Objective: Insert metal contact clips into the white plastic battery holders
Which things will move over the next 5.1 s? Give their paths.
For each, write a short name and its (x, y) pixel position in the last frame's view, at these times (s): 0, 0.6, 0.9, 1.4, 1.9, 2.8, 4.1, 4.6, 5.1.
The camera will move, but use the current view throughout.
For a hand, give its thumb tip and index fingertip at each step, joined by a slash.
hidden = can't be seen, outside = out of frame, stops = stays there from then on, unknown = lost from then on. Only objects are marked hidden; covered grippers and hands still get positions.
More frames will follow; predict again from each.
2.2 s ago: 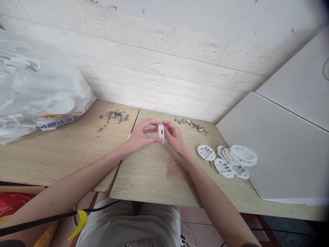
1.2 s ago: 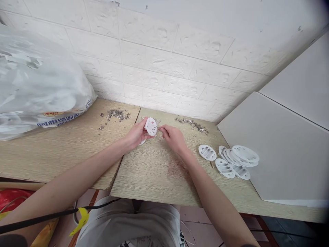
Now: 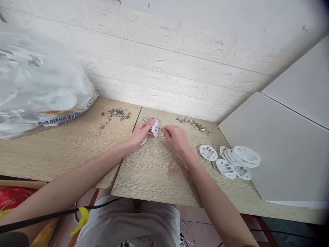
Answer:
round white plastic battery holder: (155, 128) (155, 129) (155, 130) (155, 128) (163, 129) (165, 135) (156, 136) (152, 162) (150, 167)
thin metal hand tool: (162, 131) (161, 131) (161, 131) (160, 130) (172, 129) (171, 130) (169, 131) (166, 130) (167, 129)
left hand: (156, 118)/(159, 127) (157, 120)/(158, 130) (157, 121)/(157, 132) (158, 119)/(159, 128) (165, 133)/(161, 117) (161, 130)/(163, 130) (154, 129)/(156, 130) (154, 155)/(156, 157) (152, 160)/(153, 161)
right hand: (164, 129)/(162, 134) (163, 131)/(161, 135) (164, 133)/(160, 136) (163, 132)/(159, 135) (165, 126)/(162, 124) (163, 128)/(159, 126) (159, 129)/(158, 131) (162, 128)/(160, 131) (162, 128)/(161, 132)

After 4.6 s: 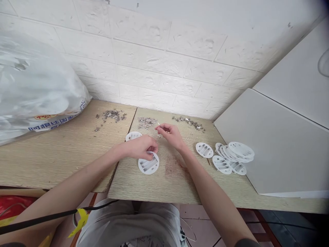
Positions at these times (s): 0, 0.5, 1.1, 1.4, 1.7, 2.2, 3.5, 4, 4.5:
round white plastic battery holder: (149, 163) (146, 167) (144, 167) (152, 167) (153, 152) (155, 140) (185, 130) (207, 150) (207, 150)
thin metal hand tool: (161, 130) (163, 129) (161, 128) (162, 129) (161, 133) hidden (167, 132) (167, 132) (169, 128)
left hand: (150, 156)/(152, 157) (148, 161)/(149, 161) (145, 160)/(148, 165) (157, 161)/(160, 164) (162, 146)/(160, 146) (158, 135)/(156, 136) (146, 128)/(151, 124) (134, 132)/(139, 132) (137, 134)/(139, 134)
right hand: (157, 128)/(156, 131) (157, 128)/(157, 132) (156, 129)/(156, 133) (157, 129)/(157, 134) (158, 134)/(156, 137) (158, 133)/(157, 134) (189, 126)/(187, 125) (213, 146)/(211, 147) (170, 130)/(168, 134)

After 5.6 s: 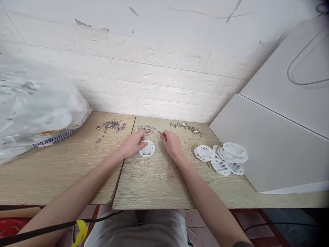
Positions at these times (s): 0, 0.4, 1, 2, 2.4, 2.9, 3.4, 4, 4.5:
round white plastic battery holder: (147, 148) (147, 150) (147, 150) (143, 139) (149, 137) (152, 141) stops
left hand: (147, 142)/(150, 132) (150, 142)/(148, 137) (145, 152)/(150, 136) (148, 134)/(148, 132) (150, 136)/(154, 133) (155, 143)/(158, 135) (156, 142)/(159, 137) (155, 140)/(159, 136) (153, 137)/(158, 138)
right hand: (162, 135)/(161, 137) (161, 136)/(159, 137) (157, 137)/(155, 139) (153, 137)/(151, 137) (155, 136)/(153, 136) stops

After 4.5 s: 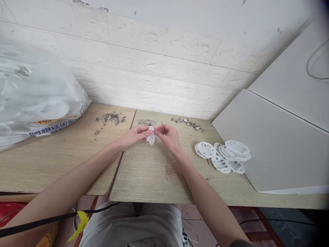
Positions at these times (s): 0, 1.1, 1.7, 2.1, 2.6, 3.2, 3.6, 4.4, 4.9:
round white plastic battery holder: (151, 135) (147, 131) (145, 131) (146, 131) (146, 132) (148, 134) (146, 138) stops
thin metal hand tool: (163, 128) (161, 127) (157, 132) (157, 133) (157, 133) (158, 132) (158, 132) (162, 130) (162, 130)
left hand: (153, 131)/(158, 132) (147, 120)/(153, 129) (146, 120)/(152, 128) (146, 120)/(153, 128) (146, 121)/(153, 128) (149, 123)/(155, 131) (153, 131)/(155, 128) (156, 134)/(152, 134) (157, 136)/(154, 135)
right hand: (154, 131)/(155, 131) (158, 127)/(155, 131) (157, 133)/(153, 137) (157, 134)/(153, 138) (157, 134)/(152, 137) (156, 132)/(157, 138) (156, 133)/(157, 139) (155, 130)/(156, 136) (154, 132)/(156, 135)

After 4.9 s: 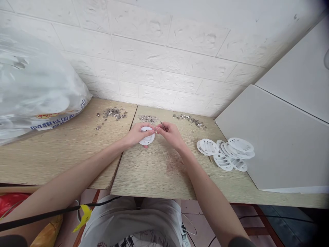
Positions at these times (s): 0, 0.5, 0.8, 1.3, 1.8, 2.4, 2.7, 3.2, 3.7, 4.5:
round white plastic battery holder: (147, 135) (147, 136) (147, 136) (146, 134) (150, 129) (155, 128) (155, 128) (153, 127) stops
left hand: (159, 132)/(156, 131) (157, 133)/(155, 132) (157, 133)/(155, 131) (156, 129)/(154, 128) (156, 133)/(156, 121) (160, 137)/(162, 120) (160, 137)/(161, 119) (159, 136)/(159, 118) (157, 129)/(159, 118) (156, 127)/(158, 121)
right hand: (156, 128)/(157, 131) (155, 128)/(156, 133) (154, 128)/(158, 133) (155, 128)/(158, 133) (159, 127)/(161, 131) (160, 125)/(162, 130) (161, 127)/(159, 129) (158, 125)/(158, 130) (161, 126)/(159, 130) (163, 124)/(161, 125)

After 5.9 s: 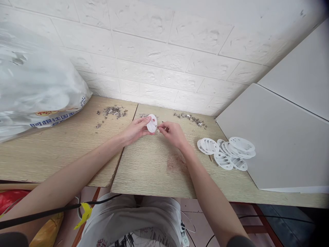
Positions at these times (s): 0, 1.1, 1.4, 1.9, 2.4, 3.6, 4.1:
round white plastic battery holder: (152, 123) (147, 130) stops
thin metal hand tool: (160, 128) (168, 126) stops
left hand: (152, 117)/(156, 122) (153, 131)/(154, 126) stops
right hand: (160, 128)/(156, 130) (156, 130)/(154, 135) (154, 131)/(154, 135) (155, 132)/(153, 136) (154, 132)/(152, 136) (157, 130)/(152, 131) (157, 133)/(155, 136)

